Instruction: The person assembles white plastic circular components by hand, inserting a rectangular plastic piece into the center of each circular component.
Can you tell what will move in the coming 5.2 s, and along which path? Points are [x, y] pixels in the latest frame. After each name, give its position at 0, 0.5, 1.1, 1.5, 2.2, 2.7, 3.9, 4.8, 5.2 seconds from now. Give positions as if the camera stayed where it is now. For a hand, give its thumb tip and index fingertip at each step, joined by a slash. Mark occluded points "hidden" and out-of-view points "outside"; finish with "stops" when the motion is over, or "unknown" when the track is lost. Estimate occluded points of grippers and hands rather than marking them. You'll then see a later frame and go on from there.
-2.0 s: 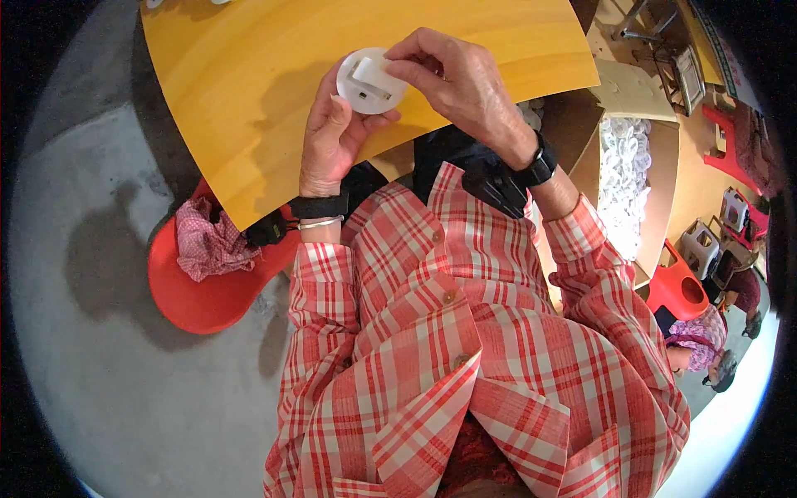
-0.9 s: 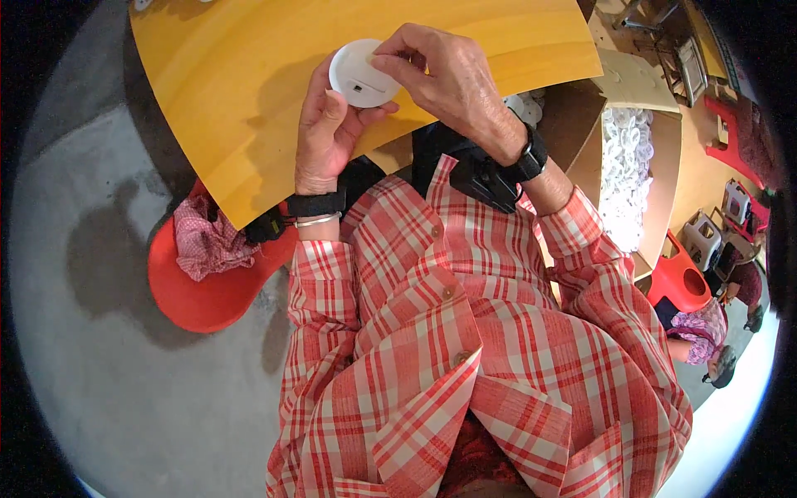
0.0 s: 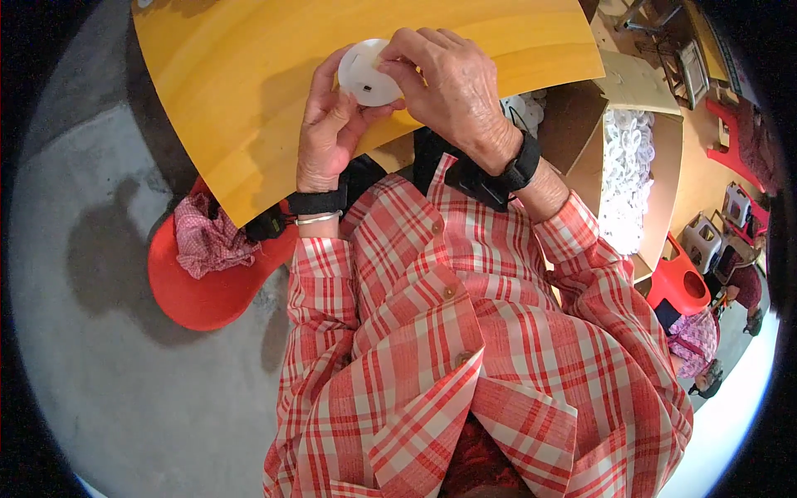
white round plastic base: [372, 72] [375, 76] [360, 77] [370, 84] [356, 91] [365, 97] [555, 71] hidden hidden
white rectangular plastic cover: [372, 70] [375, 74] [363, 76] [370, 81] [359, 90] [366, 95] [555, 70] hidden hidden
white round plastic base: hidden hidden hidden hidden hidden hidden outside outside [316, 42]
left hand: [345, 87]/[349, 48] [345, 84]/[348, 53] [331, 67]/[343, 52] [350, 76]/[347, 62] [339, 74]/[351, 77] [360, 79]/[345, 72] [373, 52]/[362, 25] outside [286, 54]/[317, 35]
right hand: [386, 67]/[398, 56] [386, 68]/[402, 41] [390, 70]/[393, 65] [387, 73]/[395, 69] [380, 86]/[383, 78] [385, 112]/[391, 89] [565, 89]/[564, 74] [590, 104]/[585, 103] outside

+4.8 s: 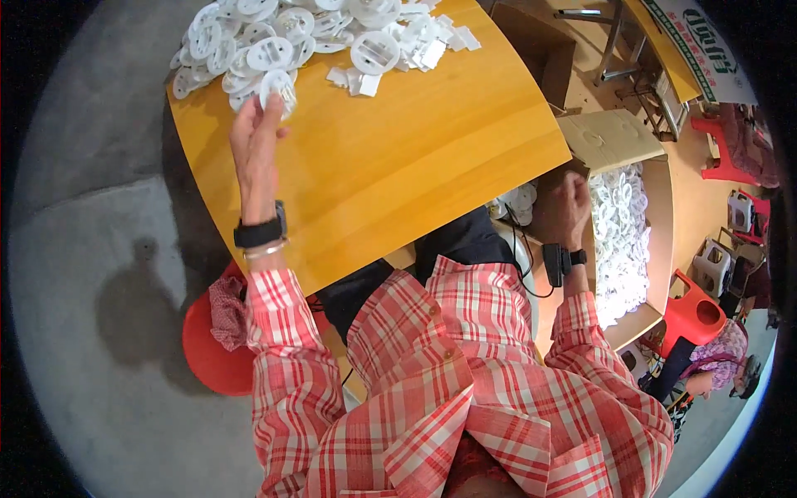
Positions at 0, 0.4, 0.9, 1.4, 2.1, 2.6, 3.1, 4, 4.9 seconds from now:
white round plastic base: [278, 93] [335, 174] [342, 193] [344, 201] [349, 224] [358, 221] [355, 218] [360, 214] [369, 210]
white rectangular plastic cover: [370, 85] [370, 85] [392, 134] [394, 135] [396, 195] [374, 198] [376, 200] [362, 211] [370, 202]
left hand: [277, 97]/[279, 92] [314, 176]/[336, 157] [319, 193]/[342, 175] [311, 196]/[348, 177] [380, 241]/[334, 182] [374, 235]/[321, 181] [352, 236]/[331, 187] [357, 230]/[335, 183] [354, 230]/[333, 181]
right hand: [567, 178]/[563, 178] [401, 94]/[388, 77] [399, 144]/[390, 121] [406, 133]/[394, 121] [403, 178]/[395, 184] [390, 205]/[388, 197] [388, 189]/[389, 186] [376, 188]/[378, 179] [381, 184]/[386, 175]

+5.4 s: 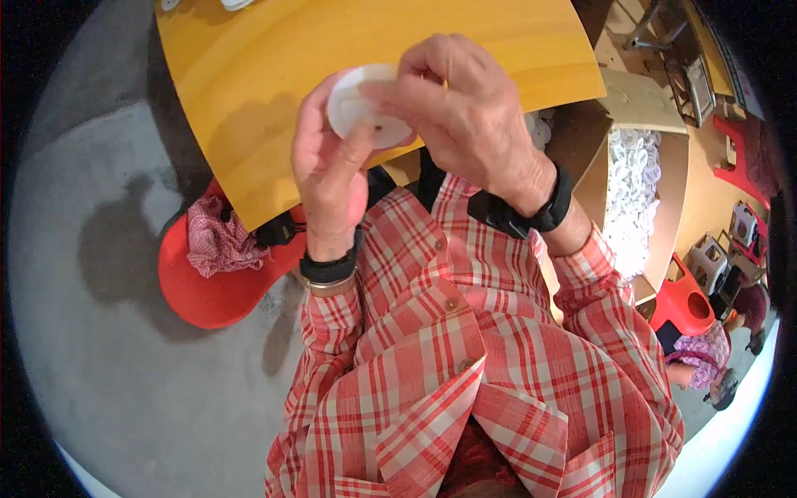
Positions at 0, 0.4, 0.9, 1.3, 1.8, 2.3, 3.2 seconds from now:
white round plastic base: [371, 107] [353, 100] [348, 114] [365, 108] [370, 115] [402, 109] [532, 133]
white rectangular plastic cover: [372, 101] [358, 99] [353, 112] [368, 105] [371, 113] [404, 108] [532, 133]
left hand: [360, 120]/[343, 73] [329, 98]/[338, 70] [342, 94]/[334, 82] [341, 93]/[348, 82] [365, 97]/[358, 88] [400, 93]/[396, 81] outside
right hand: [401, 111]/[384, 91] [396, 100]/[383, 69] [383, 116]/[385, 100] [392, 112]/[393, 92] [394, 122]/[408, 107] [427, 114]/[436, 108] [539, 138]/[537, 142]

